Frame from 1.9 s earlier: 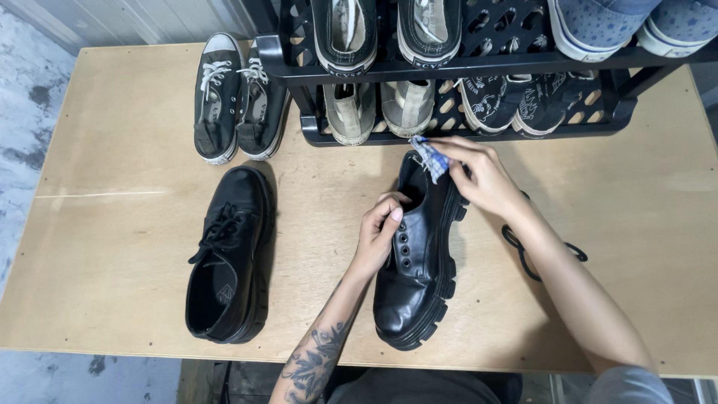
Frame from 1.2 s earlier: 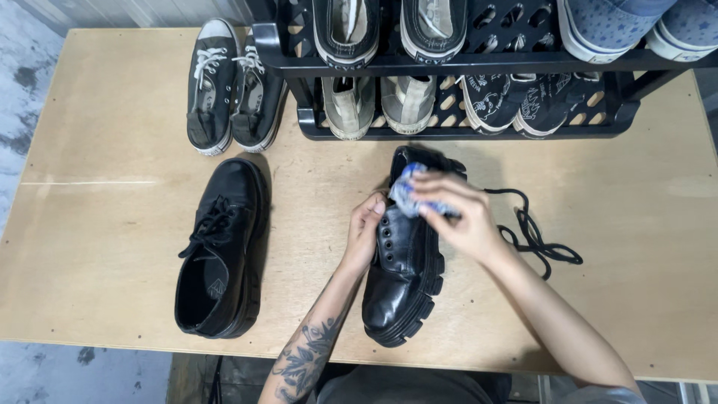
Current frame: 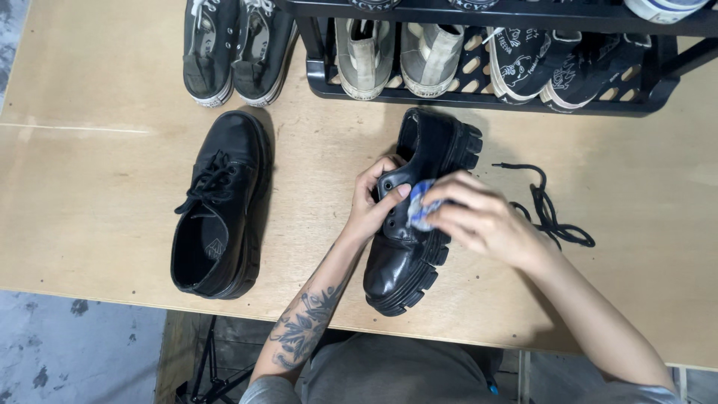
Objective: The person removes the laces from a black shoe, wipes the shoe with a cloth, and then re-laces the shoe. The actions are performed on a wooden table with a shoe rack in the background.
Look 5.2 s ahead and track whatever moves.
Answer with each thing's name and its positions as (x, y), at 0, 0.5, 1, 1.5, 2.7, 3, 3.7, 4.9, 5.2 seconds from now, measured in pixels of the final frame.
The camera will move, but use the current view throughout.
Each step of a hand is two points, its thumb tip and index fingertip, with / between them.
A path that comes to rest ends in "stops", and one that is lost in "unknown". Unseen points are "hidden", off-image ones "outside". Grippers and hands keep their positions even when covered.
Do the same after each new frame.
blue and white checked cloth: (423, 205) (420, 215) (428, 213) (423, 233) (441, 258) (399, 307) (424, 266) (480, 137) (477, 160)
right hand: (428, 228)/(430, 224) (427, 238)/(428, 232) (435, 226)/(425, 209) (430, 253)/(420, 248) (436, 275)/(432, 265) (409, 335)/(401, 328) (427, 278)/(409, 280) (479, 128)/(470, 115) (476, 154)/(470, 143)

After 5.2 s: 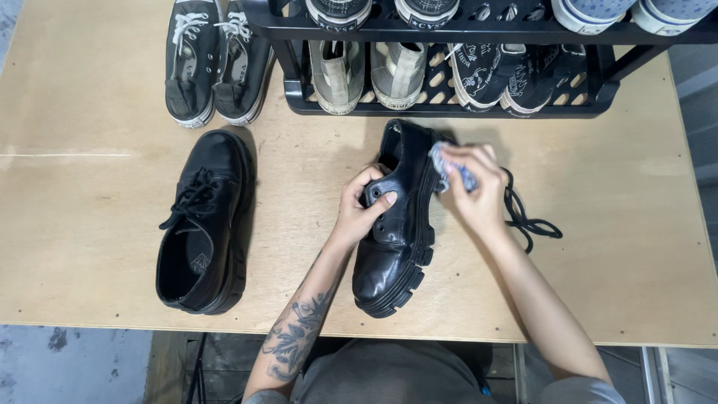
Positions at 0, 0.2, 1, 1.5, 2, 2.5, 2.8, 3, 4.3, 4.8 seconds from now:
black leather shoe without laces: (399, 219) (402, 220) (423, 226) (424, 217) (424, 217) (424, 217) (424, 217) (423, 220) (482, 223) (488, 218)
blue and white checked cloth: (449, 167) (453, 163) (474, 216) (498, 210) (480, 215) (484, 231) (405, 229) (353, 207) (488, 210) (477, 152)
left hand: (396, 194)/(384, 195) (400, 197)/(387, 196) (444, 210)/(430, 204) (458, 251)/(446, 228) (449, 315)/(445, 289) (463, 310)/(465, 281) (408, 233)/(404, 205) (353, 215)/(351, 195) (463, 215)/(488, 194) (474, 167)/(482, 144)
right hand: (448, 162)/(442, 152) (454, 161)/(447, 150) (465, 210)/(459, 197) (507, 197)/(505, 185) (488, 202)/(485, 192) (500, 229)/(510, 218) (433, 242)/(442, 224) (390, 230)/(433, 180) (463, 269)/(517, 208) (464, 256)/(492, 190)

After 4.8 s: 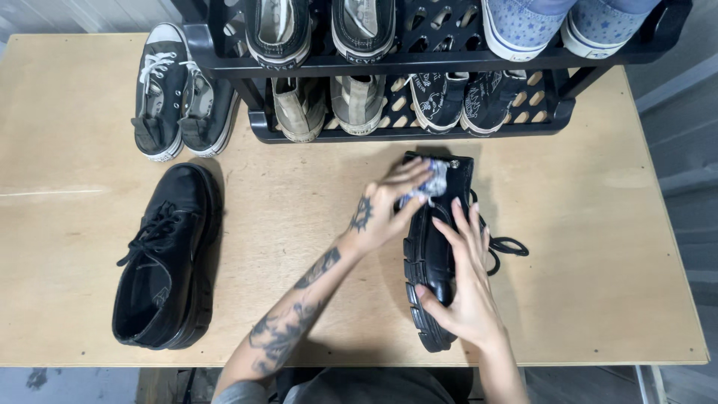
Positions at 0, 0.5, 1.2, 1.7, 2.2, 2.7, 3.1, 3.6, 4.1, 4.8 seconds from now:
blue and white checked cloth: (429, 181) (424, 155) (428, 175) (421, 163) (418, 191) (419, 203) (429, 154) (424, 176) (402, 282) (407, 327)
left hand: (427, 195)/(433, 173) (413, 158)/(427, 139) (419, 178)/(432, 159) (408, 168)/(422, 151) (405, 195)/(417, 178) (406, 207)/(419, 192) (420, 153)/(424, 147) (408, 182)/(424, 172) (384, 295)/(404, 269) (399, 332)/(414, 321)
right hand: (417, 288)/(437, 222) (407, 286)/(428, 214) (410, 285)/(429, 213) (409, 288)/(428, 216) (404, 290)/(423, 219) (409, 289)/(427, 220) (408, 288)/(425, 219) (404, 287)/(424, 218) (422, 259)/(436, 217) (430, 263)/(434, 221)

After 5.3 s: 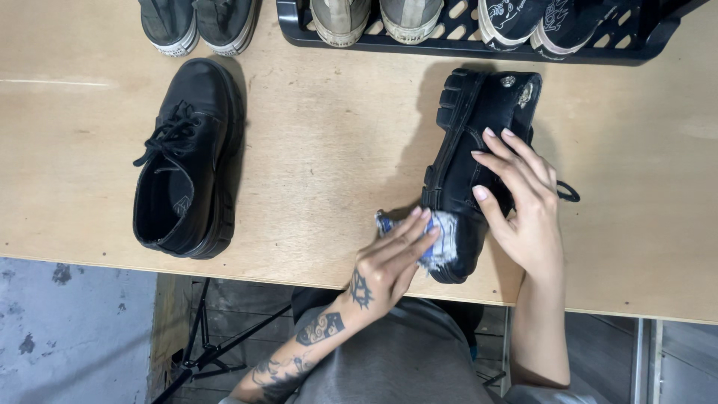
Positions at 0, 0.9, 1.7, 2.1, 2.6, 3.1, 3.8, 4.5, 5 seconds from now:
black leather shoe without laces: (471, 175) (463, 177) (443, 163) (443, 164) (442, 166) (436, 174) (443, 173) stops
blue and white checked cloth: (433, 238) (423, 195) (399, 213) (416, 238) (411, 157) (435, 70) (426, 132) (413, 60) (474, 48)
left hand: (419, 246)/(436, 226) (406, 199)/(426, 180) (399, 238)/(412, 232) (401, 245)/(402, 240) (403, 173)/(408, 143) (421, 81)/(429, 56) (413, 146)/(426, 121) (403, 73)/(414, 44) (452, 28)/(467, 56)
right hand: (477, 186)/(480, 159) (464, 182)/(462, 162) (490, 202)/(487, 191) (464, 204)/(477, 182) (442, 160)/(448, 128) (446, 165)/(446, 134) (461, 166)/(461, 131) (453, 170)/(463, 134) (454, 172)/(460, 133)

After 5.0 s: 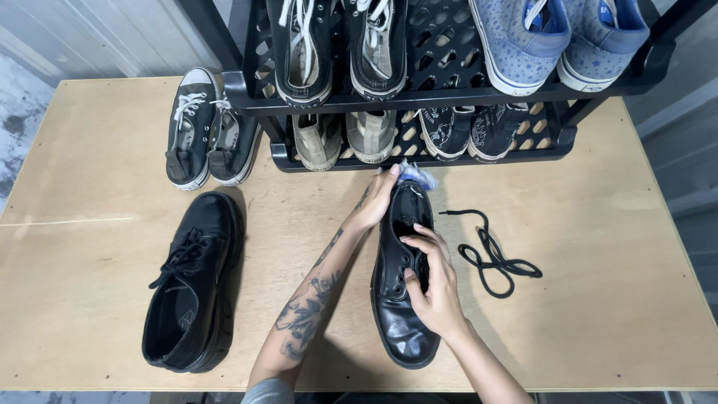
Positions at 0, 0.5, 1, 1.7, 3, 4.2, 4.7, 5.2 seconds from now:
black leather shoe without laces: (404, 273) (405, 277) (407, 277) (412, 279) (404, 288) (400, 279) stops
blue and white checked cloth: (415, 175) (399, 178) (377, 258) (469, 194) (394, 186) (421, 352) (392, 350) (383, 256)
left hand: (395, 164)/(412, 179) (386, 186)/(392, 188) (376, 268)/(378, 252) (401, 210)/(385, 177) (372, 220)/(386, 194) (376, 213)/(387, 188) (405, 283)/(390, 233) (374, 290)/(386, 257)
right hand: (410, 272)/(408, 241) (411, 272)/(409, 240) (411, 271)/(410, 241) (464, 189)/(464, 167) (401, 176)/(390, 184) (395, 383)/(367, 370) (397, 367)/(387, 351) (392, 276)/(392, 266)

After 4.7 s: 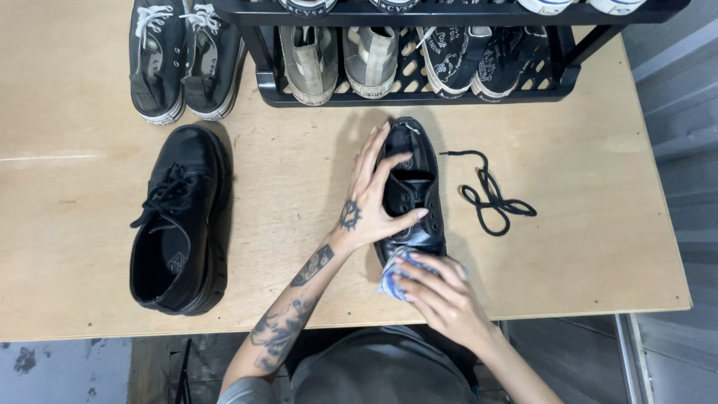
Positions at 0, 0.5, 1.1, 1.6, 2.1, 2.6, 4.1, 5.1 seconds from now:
black leather shoe without laces: (411, 206) (408, 210) (408, 206) (403, 202) (409, 182) (411, 123) (398, 121) (442, 116)
blue and white checked cloth: (406, 275) (404, 179) (414, 280) (447, 253) (463, 242) (460, 151) (442, 144) (504, 145)
left hand: (422, 209)/(407, 158) (389, 217)/(400, 185) (393, 208)/(406, 175) (422, 295)/(424, 236) (419, 277)/(422, 240) (408, 163)/(413, 122) (366, 140)/(391, 124) (412, 161)/(423, 93)
right hand: (411, 291)/(402, 276) (412, 199)/(414, 187) (417, 282)/(418, 260) (445, 259)/(439, 241) (461, 236)/(457, 220) (455, 129)/(457, 121) (427, 135)/(422, 124) (489, 138)/(492, 117)

